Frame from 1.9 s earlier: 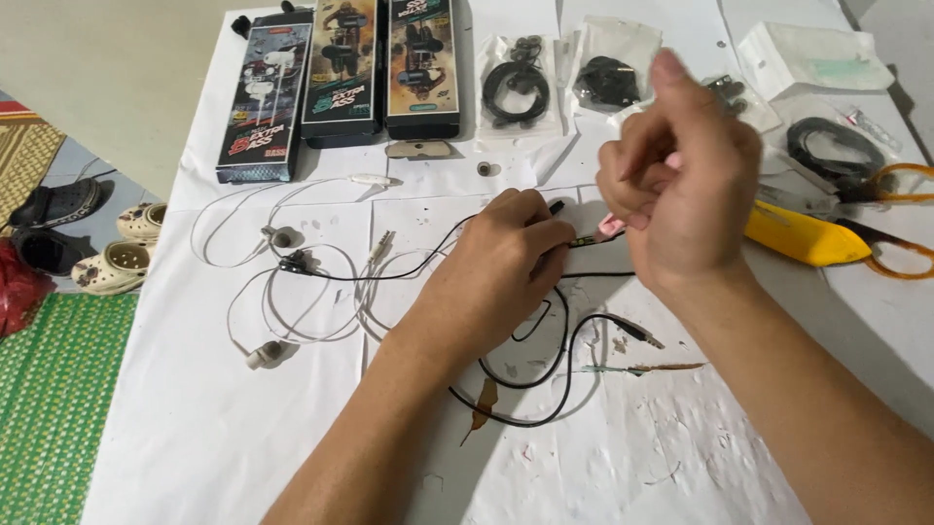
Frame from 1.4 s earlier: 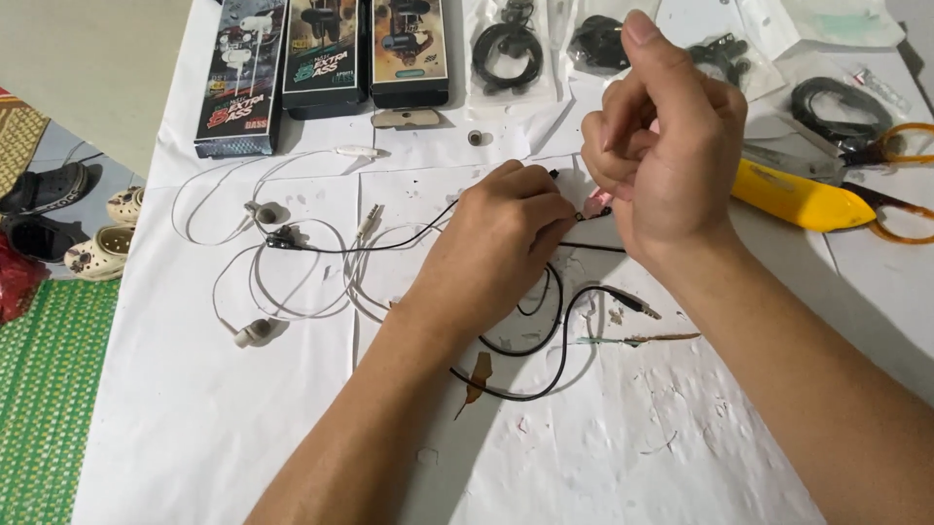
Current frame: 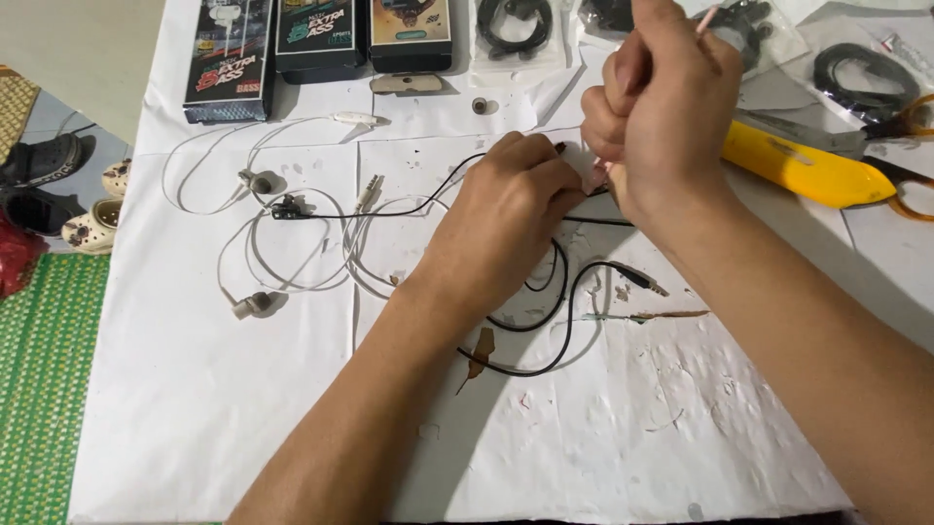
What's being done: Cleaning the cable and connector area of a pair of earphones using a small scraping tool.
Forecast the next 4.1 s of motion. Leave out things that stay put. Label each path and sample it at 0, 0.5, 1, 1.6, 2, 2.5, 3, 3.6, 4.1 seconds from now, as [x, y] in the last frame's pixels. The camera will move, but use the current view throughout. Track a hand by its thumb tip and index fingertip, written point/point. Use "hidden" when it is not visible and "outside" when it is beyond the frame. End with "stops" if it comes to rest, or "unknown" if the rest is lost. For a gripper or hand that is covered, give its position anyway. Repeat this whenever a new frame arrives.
black wired earphones: [559, 248] [563, 259] [562, 260] [565, 256] [543, 238] [534, 226] stops
pink scraping tool: [648, 102] [646, 104] [626, 99] [665, 99] [629, 100] [636, 104] [625, 116] [616, 113] [608, 115]
left hand: [577, 193]/[577, 191] [562, 194]/[561, 198] [555, 203]/[565, 194] [579, 201]/[581, 191] [545, 172]/[554, 156] [539, 125]/[537, 140] [522, 108]/[524, 109] [516, 116]/[492, 131] [512, 127]/[495, 132]
right hand: outside/[652, 93] [645, 8]/[639, 97] outside/[604, 105] [656, 7]/[662, 80] [555, 123]/[559, 129] [556, 146]/[552, 134] [550, 137]/[542, 134] [540, 130]/[543, 130] [536, 132]/[539, 135]

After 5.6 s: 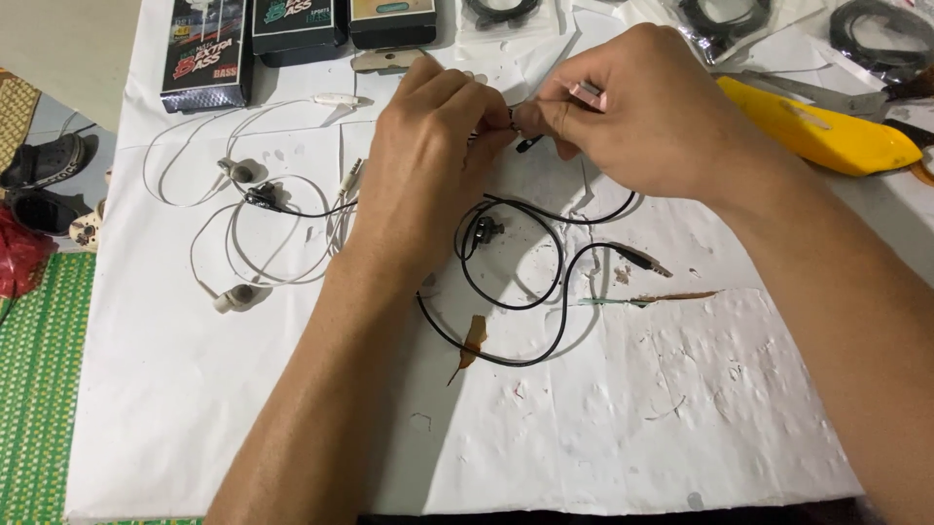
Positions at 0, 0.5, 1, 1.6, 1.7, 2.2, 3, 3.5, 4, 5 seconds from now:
pink scraping tool: [591, 95] [596, 83] [611, 78] [615, 85] [623, 81] [614, 85] [638, 97] [638, 99] [640, 101] [645, 107]
left hand: [505, 137]/[498, 127] [505, 128]/[510, 121] [509, 137]/[500, 118] [506, 135]/[506, 118] [507, 129]/[505, 108] [510, 124]/[517, 116] [512, 117]/[509, 100] [514, 113]/[509, 96] [516, 113]/[513, 102] [517, 115]/[516, 106]
right hand: [550, 113]/[539, 130] [573, 121]/[565, 146] [536, 115]/[540, 118] [563, 130]/[540, 116] [560, 129]/[544, 116] [556, 123]/[538, 119] [542, 109]/[542, 114] [541, 104]/[544, 115] [543, 101]/[548, 118] [550, 92]/[555, 109]

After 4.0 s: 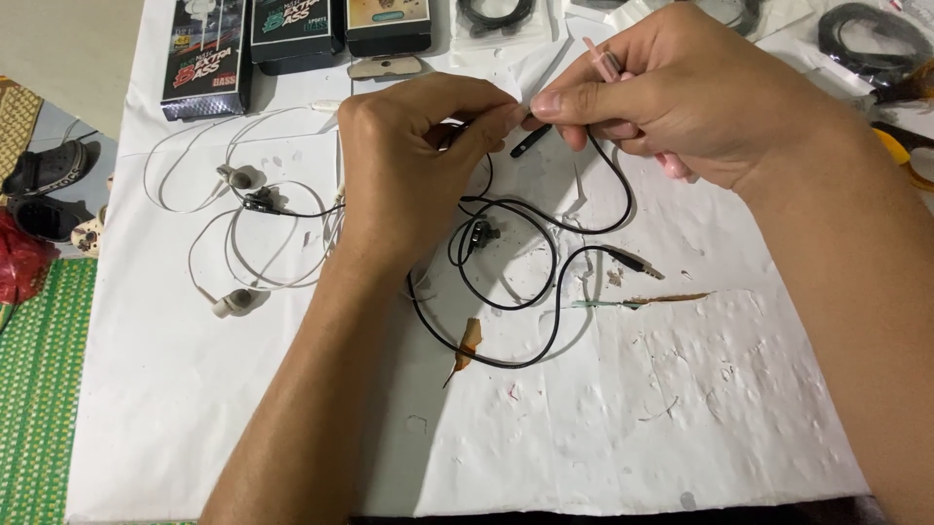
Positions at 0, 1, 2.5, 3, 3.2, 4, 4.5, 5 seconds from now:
pink scraping tool: [636, 102] [641, 108] [635, 98] [641, 93] [643, 66] stops
left hand: [514, 114]/[511, 104] [515, 117]/[514, 107] [513, 99]/[513, 85] [505, 95]/[512, 85] [509, 100]/[514, 74] [510, 102]/[508, 88] [518, 96]/[509, 78] [508, 107]/[505, 93]
right hand: [541, 103]/[546, 119] [548, 94]/[553, 110] [543, 69]/[549, 86] [541, 72]/[544, 88] [545, 78]/[542, 88] [558, 82]/[546, 74] [558, 79]/[548, 83] [554, 101]/[545, 96]

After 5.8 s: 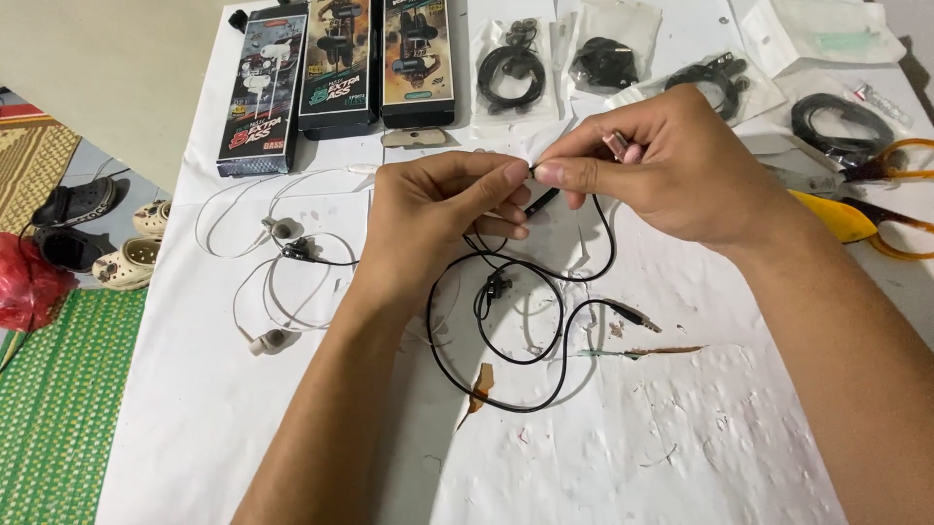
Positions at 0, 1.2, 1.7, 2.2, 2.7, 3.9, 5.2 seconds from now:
pink scraping tool: [629, 153] [606, 172] [588, 199] [584, 199] [592, 189] [622, 163] [637, 143]
left hand: [513, 172]/[525, 173] [519, 181]/[528, 178] [506, 168]/[521, 170] [517, 172]/[522, 181] [510, 157]/[514, 177] [497, 160]/[507, 204] [501, 166]/[516, 184]
right hand: [554, 181]/[542, 168] [550, 174]/[543, 164] [542, 192]/[537, 206] [535, 195]/[526, 198] [537, 182]/[527, 179] [552, 180]/[541, 163] [549, 175]/[535, 134]

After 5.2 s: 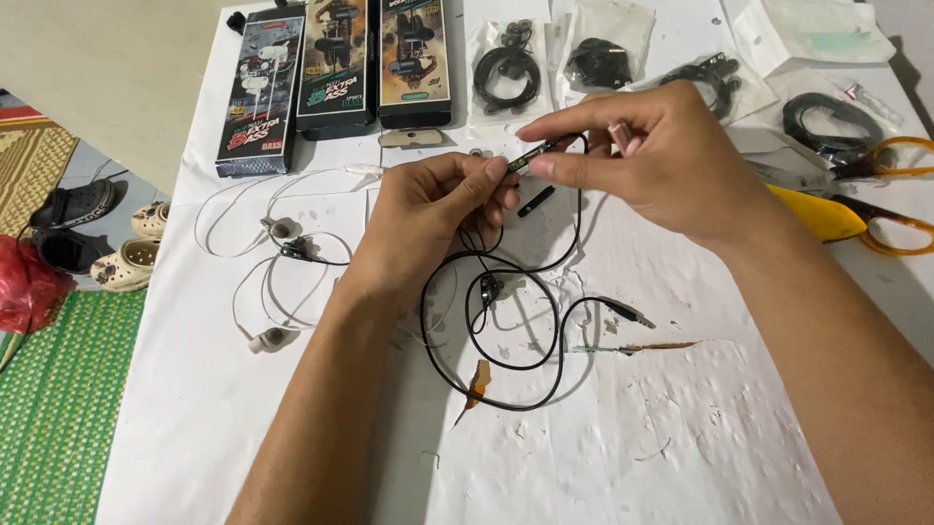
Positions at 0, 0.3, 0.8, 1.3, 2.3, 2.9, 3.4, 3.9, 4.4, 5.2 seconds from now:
black wired earphones: [515, 268] [517, 270] [514, 270] [513, 270] [507, 257] [506, 250] [501, 253] [504, 256] stops
pink scraping tool: [626, 143] [633, 139] [623, 163] [623, 168] [618, 147] [598, 241] stops
small black inline remote cover: [536, 201] [536, 201] [536, 201] [536, 201] [536, 201] [543, 198] [544, 116] [521, 156] [503, 183] [517, 180]
left hand: [497, 168]/[511, 186] [506, 181]/[520, 185] [521, 187]/[525, 206] [538, 215]/[533, 216] [474, 148]/[492, 143] [452, 140]/[457, 121] [463, 150]/[483, 139] [487, 165]/[507, 156] [491, 163]/[516, 172] [506, 182]/[526, 180]
right hand: [544, 177]/[530, 137] [549, 167]/[537, 131] [548, 189]/[537, 163] [550, 202]/[539, 178] [613, 167]/[589, 113] [558, 213]/[550, 201] [560, 148]/[544, 107] [556, 169]/[549, 137] [539, 182]/[538, 162] [536, 182]/[534, 173]

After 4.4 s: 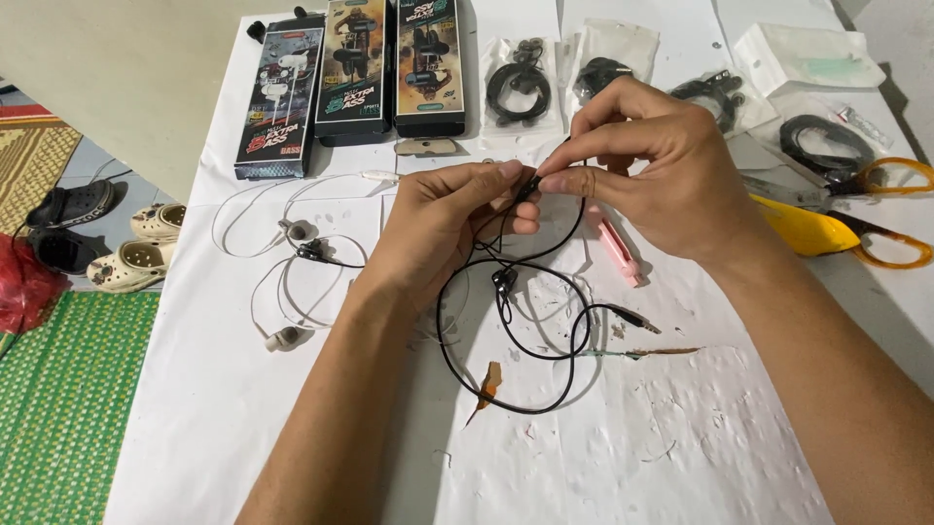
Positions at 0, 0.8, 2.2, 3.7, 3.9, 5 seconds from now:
small black inline remote cover: [527, 188] [537, 186] [537, 196] [543, 178] [531, 181] [531, 157]
left hand: [505, 170]/[528, 179] [518, 189]/[536, 188] [531, 211]/[535, 204] [527, 201]/[535, 176] [537, 205]/[535, 180] [508, 176]/[523, 193]
right hand: [550, 190]/[551, 171] [547, 190]/[546, 181] [553, 205]/[549, 188] [560, 191]/[548, 170] [561, 189]/[551, 173] [568, 178]/[548, 164]

